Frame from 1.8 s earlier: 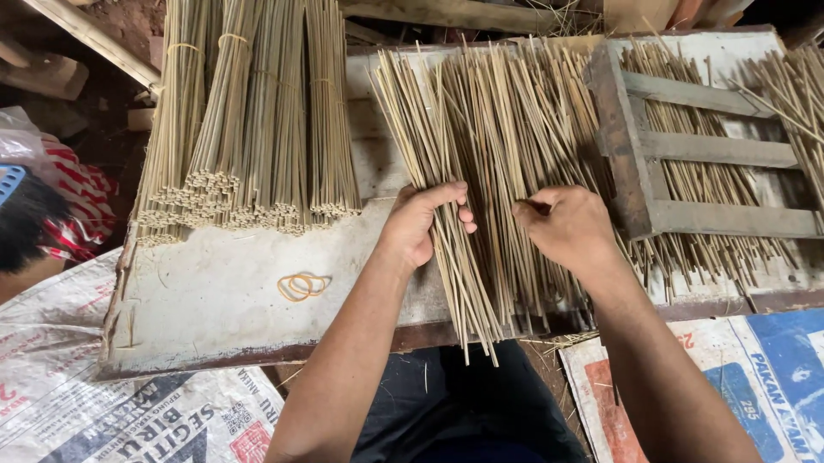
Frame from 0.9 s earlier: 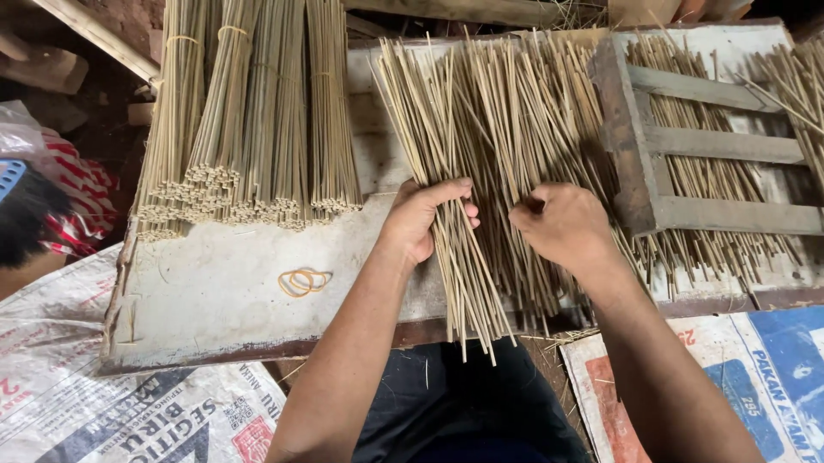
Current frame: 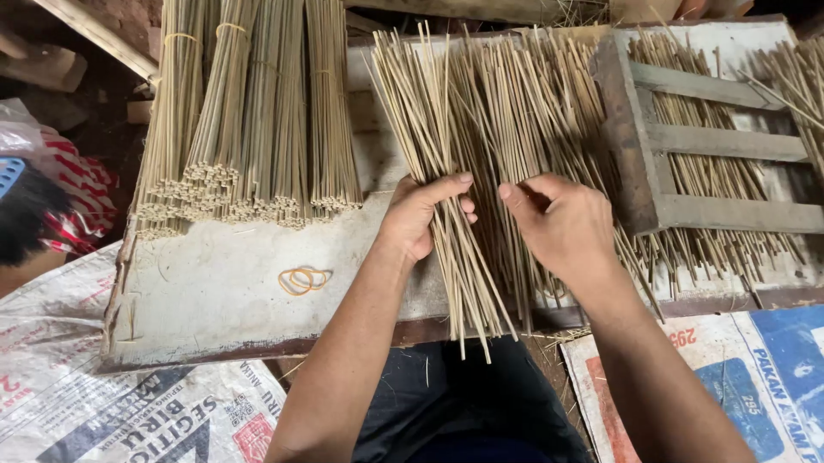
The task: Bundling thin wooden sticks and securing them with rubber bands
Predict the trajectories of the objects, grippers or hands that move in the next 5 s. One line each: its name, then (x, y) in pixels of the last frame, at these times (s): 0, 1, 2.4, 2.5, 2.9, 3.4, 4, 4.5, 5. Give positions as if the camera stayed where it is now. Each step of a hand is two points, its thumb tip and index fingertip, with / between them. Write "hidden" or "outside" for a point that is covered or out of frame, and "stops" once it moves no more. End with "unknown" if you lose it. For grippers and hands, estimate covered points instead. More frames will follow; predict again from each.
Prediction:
right hand: (503, 187)/(520, 203) (538, 182)/(533, 186) (515, 213)/(525, 208) (521, 209)/(531, 207) (519, 190)/(517, 191) (497, 223)/(511, 223) (498, 218)/(497, 228) (496, 224)/(501, 231) (474, 213)/(470, 209)

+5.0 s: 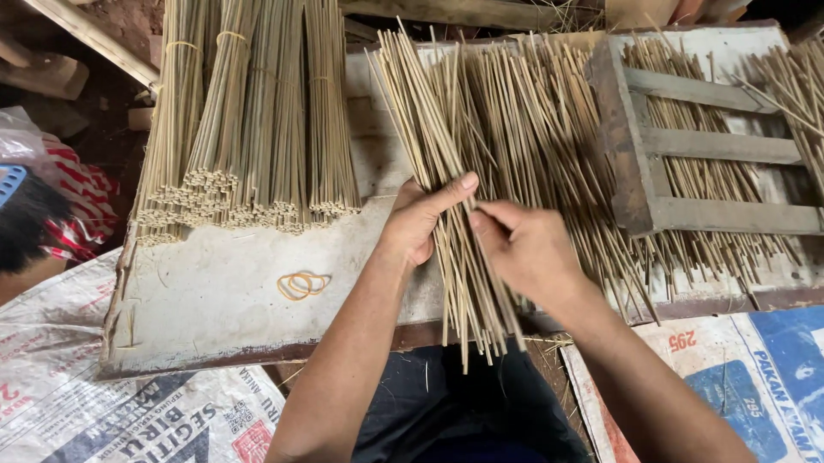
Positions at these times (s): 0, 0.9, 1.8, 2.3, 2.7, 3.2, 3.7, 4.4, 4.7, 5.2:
thick bundle of wooden sticks: (447, 195) (442, 200) (442, 202) (447, 201) (440, 199) (441, 200) (412, 165) (438, 157) (423, 155) (242, 240)
left hand: (476, 178)/(458, 180) (472, 197)/(458, 186) (474, 194)/(457, 188) (469, 185)/(454, 182) (469, 193)/(452, 182) (467, 186)/(455, 179) (472, 159)/(440, 142) (495, 204)/(483, 182) (481, 186)/(455, 175) (454, 418)/(411, 416)
right hand: (472, 218)/(468, 215) (517, 218)/(514, 225) (496, 219)/(503, 217) (502, 213)/(503, 212) (493, 226)/(504, 218) (492, 202)/(494, 209) (385, 295)/(396, 203) (372, 274)/(388, 197) (370, 299)/(366, 262) (446, 237)/(434, 232)

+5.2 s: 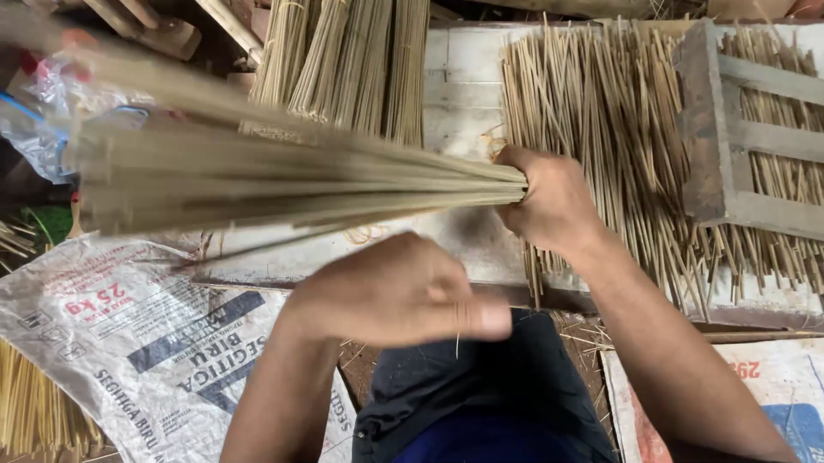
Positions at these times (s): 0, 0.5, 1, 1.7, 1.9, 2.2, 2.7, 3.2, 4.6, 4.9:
thick bundle of wooden sticks: (328, 174) (329, 308) (336, 328) (427, 305) (442, 310) (444, 326) (409, 289) (420, 321) (460, 266) (415, 87)
orange rubber band: (373, 231) (373, 231) (378, 233) (476, 248) (513, 253) (522, 236) (498, 277) (453, 275) (503, 217) (468, 209)
left hand: (504, 324)/(459, 334) (381, 267)/(372, 246) (352, 305)/(348, 298) (459, 292)/(450, 281) (485, 305)/(475, 292) (491, 327)/(472, 320) (451, 293)/(439, 293) (466, 307)/(461, 280) (436, 218)/(454, 234) (514, 105)/(432, 59)
right hand: (509, 198)/(498, 190) (416, 247)/(396, 199) (401, 241)/(399, 239) (454, 246)/(465, 263) (526, 216)/(527, 254) (564, 185)/(520, 188) (549, 257)/(539, 268) (477, 347)/(437, 293) (484, 197)/(491, 178) (441, 236)/(450, 214)

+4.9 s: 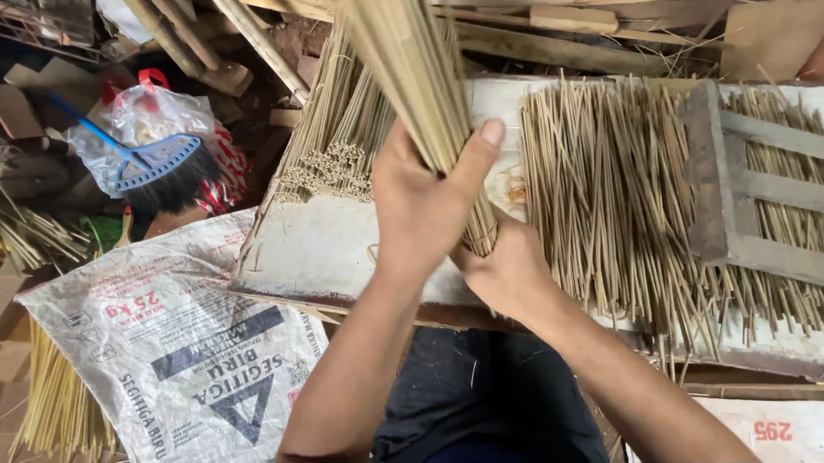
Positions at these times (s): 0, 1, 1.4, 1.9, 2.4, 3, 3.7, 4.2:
thick bundle of wooden sticks: (438, 135) (508, 140) (542, 162) (467, 144) (427, 111) (431, 124) stops
orange rubber band: (480, 240) (488, 233) (476, 180) (464, 127) (447, 115) (429, 103) stops
left hand: (516, 149)/(453, 113) (576, 148)/(556, 150) (591, 192)/(559, 132) (448, 161)/(437, 146) (421, 181)/(405, 147) (469, 201)/(468, 182) (502, 231)/(506, 224) (500, 235)/(502, 229)
right hand: (455, 263)/(464, 244) (440, 234)/(450, 188) (468, 245)/(477, 224) (445, 154)/(462, 159) (397, 134)/(411, 151) (467, 192)/(465, 192) (528, 272)/(545, 275) (550, 269)/(549, 279)

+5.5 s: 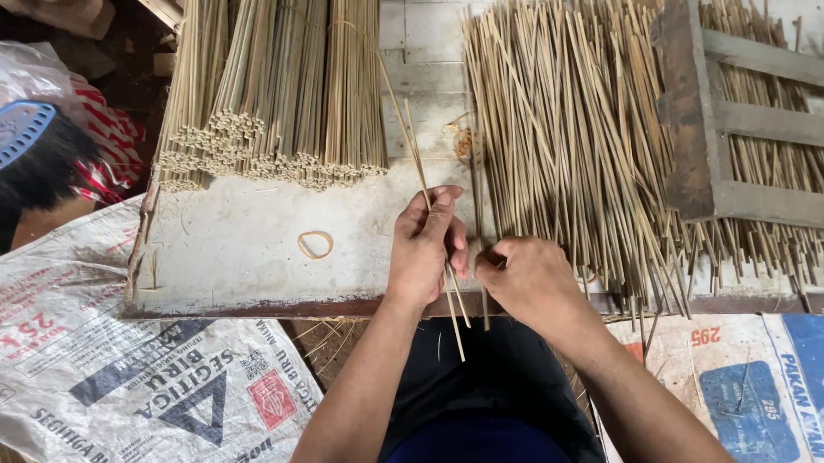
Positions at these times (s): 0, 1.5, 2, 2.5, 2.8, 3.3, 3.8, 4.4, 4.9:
small bunch of wooden sticks: (429, 206) (441, 194) (472, 210) (471, 175) (470, 158) (436, 147) (448, 158) (449, 160) (444, 165)
left hand: (446, 192)/(463, 193) (456, 186)/(463, 186) (480, 190)/(487, 180) (480, 187)/(488, 189) (481, 178)/(485, 193) (453, 153)/(462, 167) (470, 174)/(476, 181) (468, 180)/(474, 187) (464, 178)/(473, 185)
right hand: (470, 259)/(491, 275) (517, 255)/(514, 276) (480, 301)/(489, 323) (480, 391)/(483, 389) (480, 286)/(489, 308) (512, 189)/(534, 172) (528, 208)/(536, 210) (511, 219)/(529, 223) (532, 219)/(518, 222)

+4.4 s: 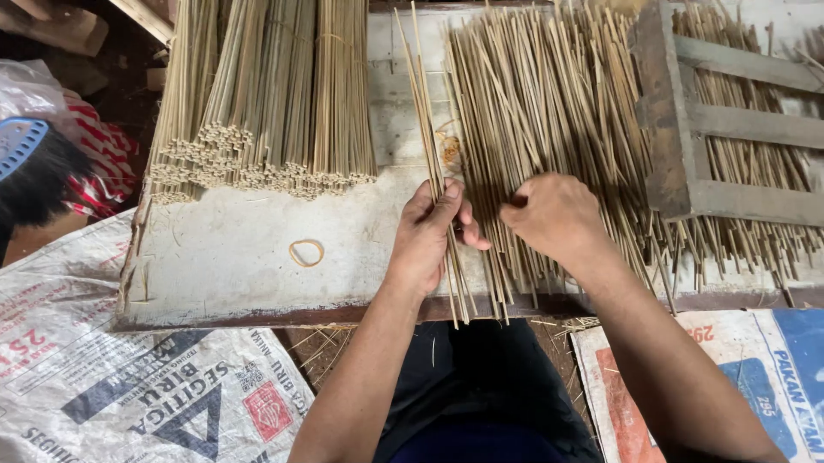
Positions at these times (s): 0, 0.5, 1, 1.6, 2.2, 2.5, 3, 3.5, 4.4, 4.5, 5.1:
small bunch of wooden sticks: (436, 167) (432, 172) (431, 184) (433, 182) (437, 187) (433, 165) (428, 172) stops
left hand: (455, 186)/(462, 192) (452, 184)/(461, 191) (442, 179)/(451, 189) (448, 181)/(456, 194) (451, 180)/(446, 189) (450, 181)/(458, 175) (448, 176)/(453, 190) stops
right hand: (499, 223)/(517, 227) (518, 222)/(505, 225) (497, 221)/(514, 222) (515, 212)/(517, 228) (482, 417)/(534, 384) (480, 330)/(486, 338) (503, 218)/(509, 233) (495, 218)/(504, 232) (491, 236)/(501, 248) (498, 216)/(501, 232) (497, 235)/(496, 261)

